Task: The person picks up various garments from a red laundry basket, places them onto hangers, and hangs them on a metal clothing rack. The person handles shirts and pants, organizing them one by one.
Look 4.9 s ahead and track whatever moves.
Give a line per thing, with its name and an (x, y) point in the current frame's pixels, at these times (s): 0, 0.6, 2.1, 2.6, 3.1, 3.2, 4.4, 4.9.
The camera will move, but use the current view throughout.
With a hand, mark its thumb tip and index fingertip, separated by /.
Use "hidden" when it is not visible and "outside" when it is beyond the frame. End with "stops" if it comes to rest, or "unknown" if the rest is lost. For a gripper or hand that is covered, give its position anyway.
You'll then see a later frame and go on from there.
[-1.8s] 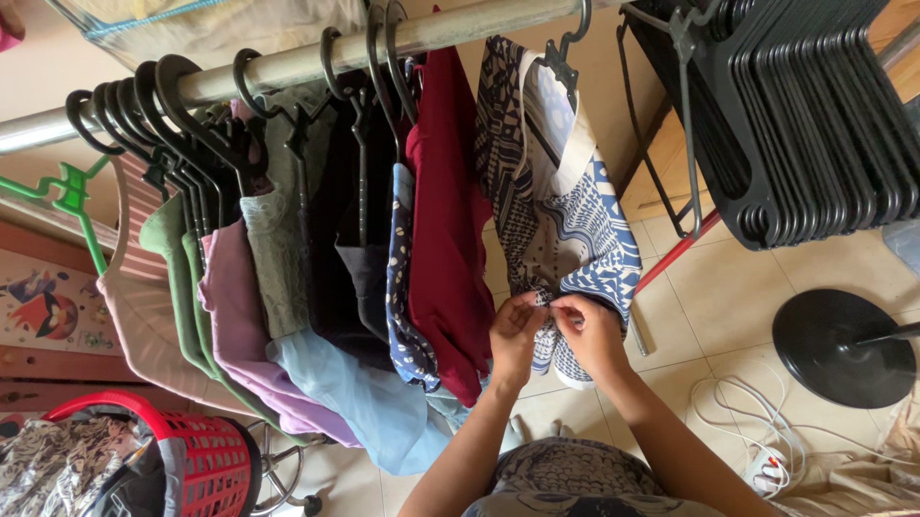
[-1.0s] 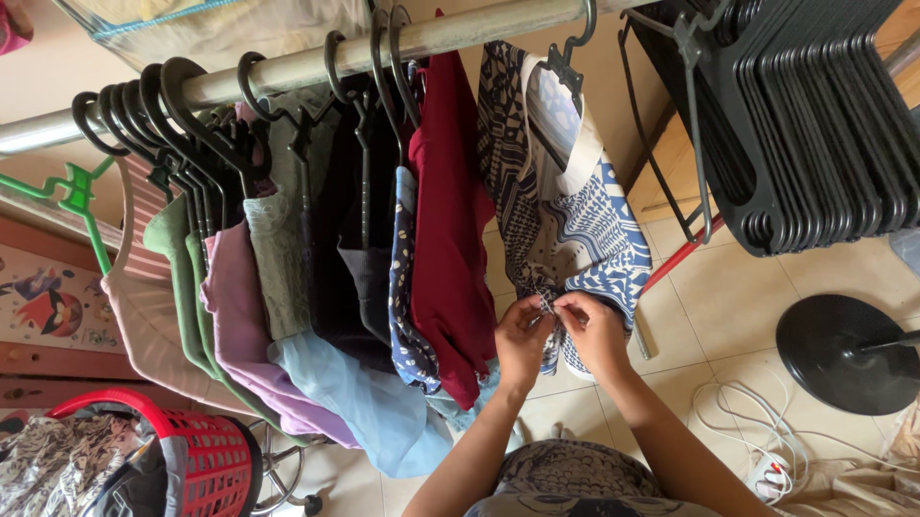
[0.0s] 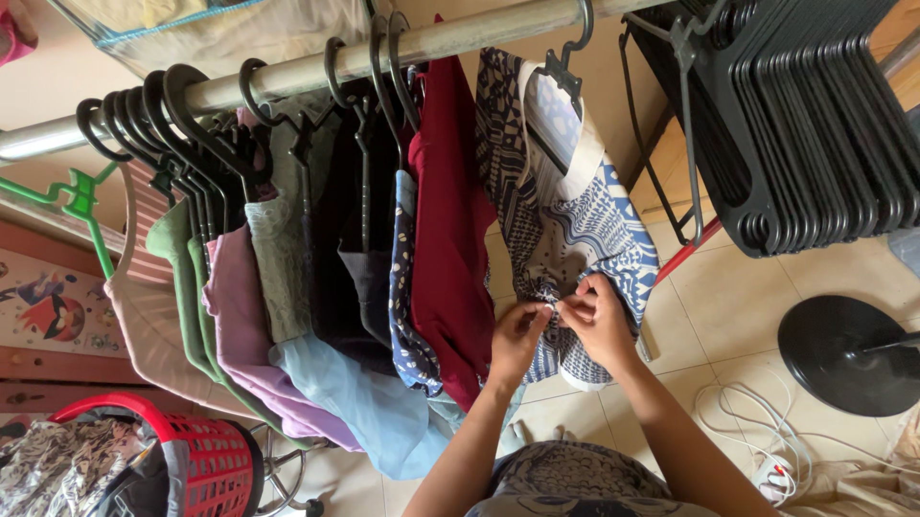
blue and white patterned blouse: (572, 238) (569, 235) (556, 223) stops
left hand: (547, 311)/(542, 307) (535, 309)/(533, 304) (548, 326)/(515, 279) (550, 328)/(510, 278) (547, 320)/(546, 310) stops
right hand: (560, 306)/(577, 294) (555, 309)/(554, 298) (553, 321)/(552, 313) (552, 324)/(553, 318) (559, 322)/(562, 315) stops

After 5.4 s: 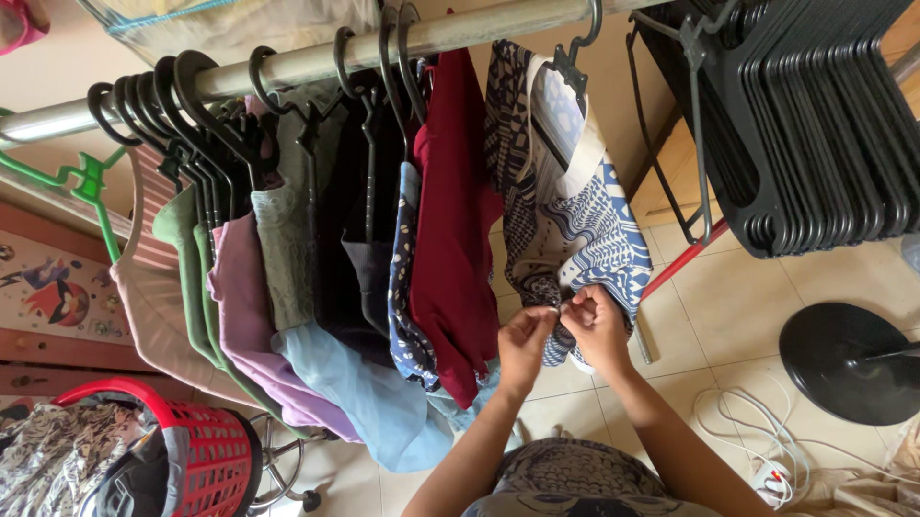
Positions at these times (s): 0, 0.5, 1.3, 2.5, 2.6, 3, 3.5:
blue and white patterned blouse: (571, 230) (570, 227) (504, 258) hidden hidden hidden hidden
dark plastic hanger: (569, 72) (569, 72) (493, 95) hidden hidden hidden hidden
navy, cream and yellow striped knit top: hidden hidden hidden (177, 467) (177, 467) (153, 470) (160, 447)
left hand: (551, 318)/(550, 311) (527, 339)/(531, 332) (506, 337)/(489, 312) (224, 481)/(181, 486) (232, 484)/(208, 480) (218, 487)/(193, 478) (226, 482)/outside
right hand: (561, 313)/(573, 300) (605, 256)/(635, 230) (500, 318)/(522, 289) (206, 473)/(175, 454) (190, 468)/(156, 447) (156, 477)/(142, 469) (192, 488)/(193, 468)

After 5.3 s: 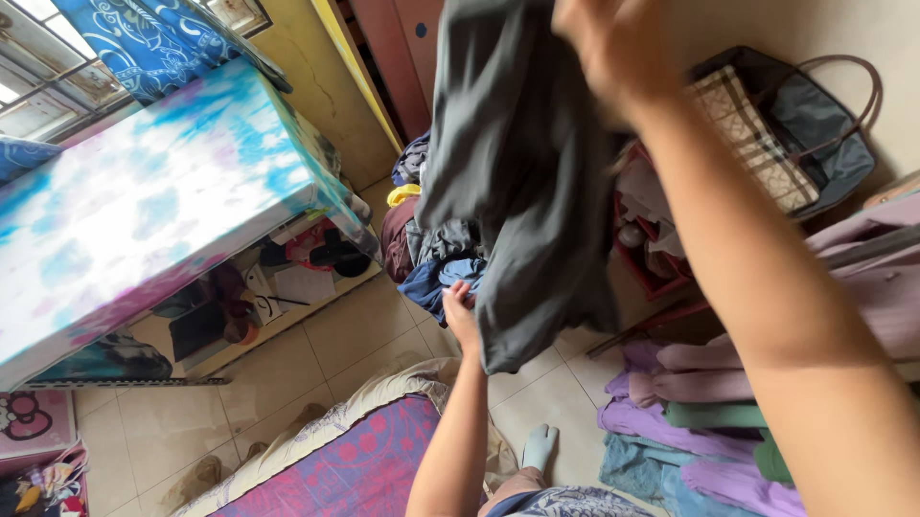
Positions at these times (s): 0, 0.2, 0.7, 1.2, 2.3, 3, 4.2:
dark gray garment: (520, 187) (508, 254) (512, 256) (539, 232) stops
navy, cream and yellow striped knit top: hidden (541, 181) (665, 157) (842, 248) outside outside outside
left hand: (455, 289)/(463, 277) (510, 283)/(467, 261) (469, 227)/(440, 211) (660, 303)/(646, 256) outside outside outside
right hand: (579, 47)/(580, 59) (542, 229)/(544, 217) (769, 48)/(776, 69) outside outside outside outside

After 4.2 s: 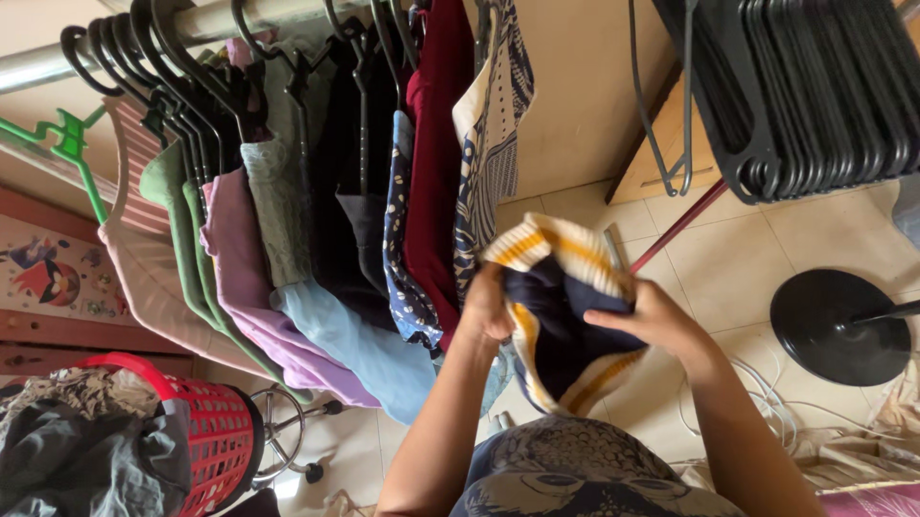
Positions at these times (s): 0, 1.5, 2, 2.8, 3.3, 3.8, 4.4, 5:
navy, cream and yellow striped knit top: (563, 316) (576, 321) (544, 296) (589, 291) (567, 308) (585, 311) (610, 276) (641, 297)
left hand: (502, 257)/(528, 252) (534, 283)/(555, 291) (533, 268)/(569, 269) (552, 303)/(561, 302) (541, 269)/(554, 274) (553, 296)/(533, 275) (495, 261)/(486, 261) (525, 305)/(528, 283)
right hand: (604, 301)/(598, 283) (616, 253)/(609, 257) (580, 307)/(570, 292) (651, 236)/(615, 225) (605, 326)/(586, 314) (614, 247)/(573, 254) (707, 235)/(677, 236) (733, 239)/(699, 227)

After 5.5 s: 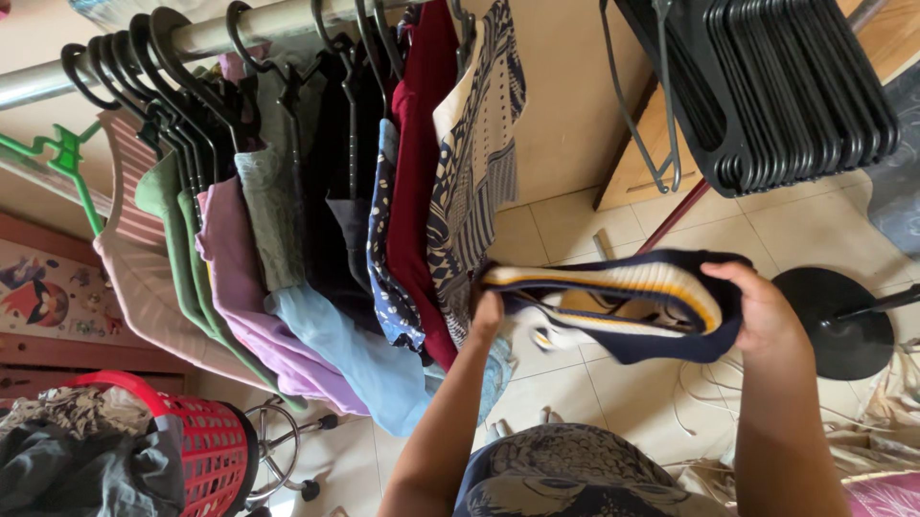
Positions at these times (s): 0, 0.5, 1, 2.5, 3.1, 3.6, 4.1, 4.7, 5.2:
navy, cream and yellow striped knit top: (618, 306) (581, 310) (537, 274) (564, 271) (550, 285) (561, 275) (611, 325) (618, 347) (625, 325)
gray plastic hanger: (664, 55) (664, 55) (652, 47) (655, 267) (642, 265) (624, 256) (565, 216) (607, 236) (638, 209)
left hand: (505, 292)/(498, 290) (511, 254)/(517, 249) (575, 281)/(547, 266) (563, 154)/(528, 156) (593, 179)/(581, 192) (569, 168)/(556, 195) (501, 161)/(500, 195) (554, 172)/(545, 207) (572, 174)/(568, 152)
right hand: (711, 268)/(689, 268) (674, 306)/(696, 293) (643, 118)/(683, 70) (676, 344)/(670, 322) (662, 320)/(608, 292) (575, 304)/(571, 284) (687, 359)/(691, 350) (649, 301)/(679, 264) (677, 292)/(676, 293)

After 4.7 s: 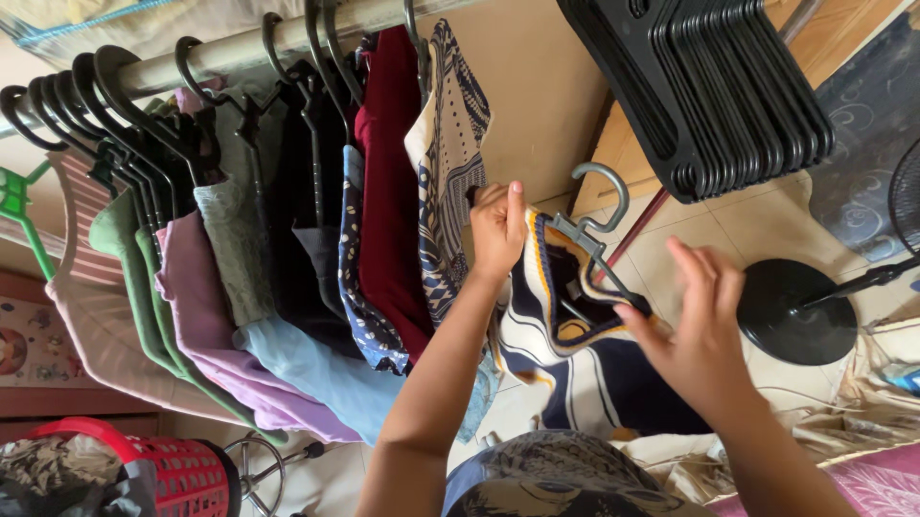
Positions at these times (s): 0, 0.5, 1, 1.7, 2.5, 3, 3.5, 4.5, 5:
navy, cream and yellow striped knit top: (597, 352) (600, 331) (587, 315) (541, 216) (538, 197) (539, 212) (520, 223) (529, 245) (545, 229)
gray plastic hanger: (579, 241) (606, 213) (586, 193) (526, 32) stops
left hand: (519, 184)/(514, 218) (537, 185)/(531, 164) (514, 169)/(515, 152) (465, 236)/(447, 224) (486, 261)/(464, 252) (503, 204)/(503, 194) (523, 223)/(524, 220) (511, 263)/(502, 259) (507, 256)/(492, 250)
right hand: (618, 307)/(644, 269) (647, 295)/(647, 295) (664, 337)/(676, 307) (587, 169)/(598, 148) (583, 253)/(584, 224) (553, 221)/(550, 216) (542, 243)/(538, 241) (558, 305)/(548, 309) (632, 229)/(622, 225)

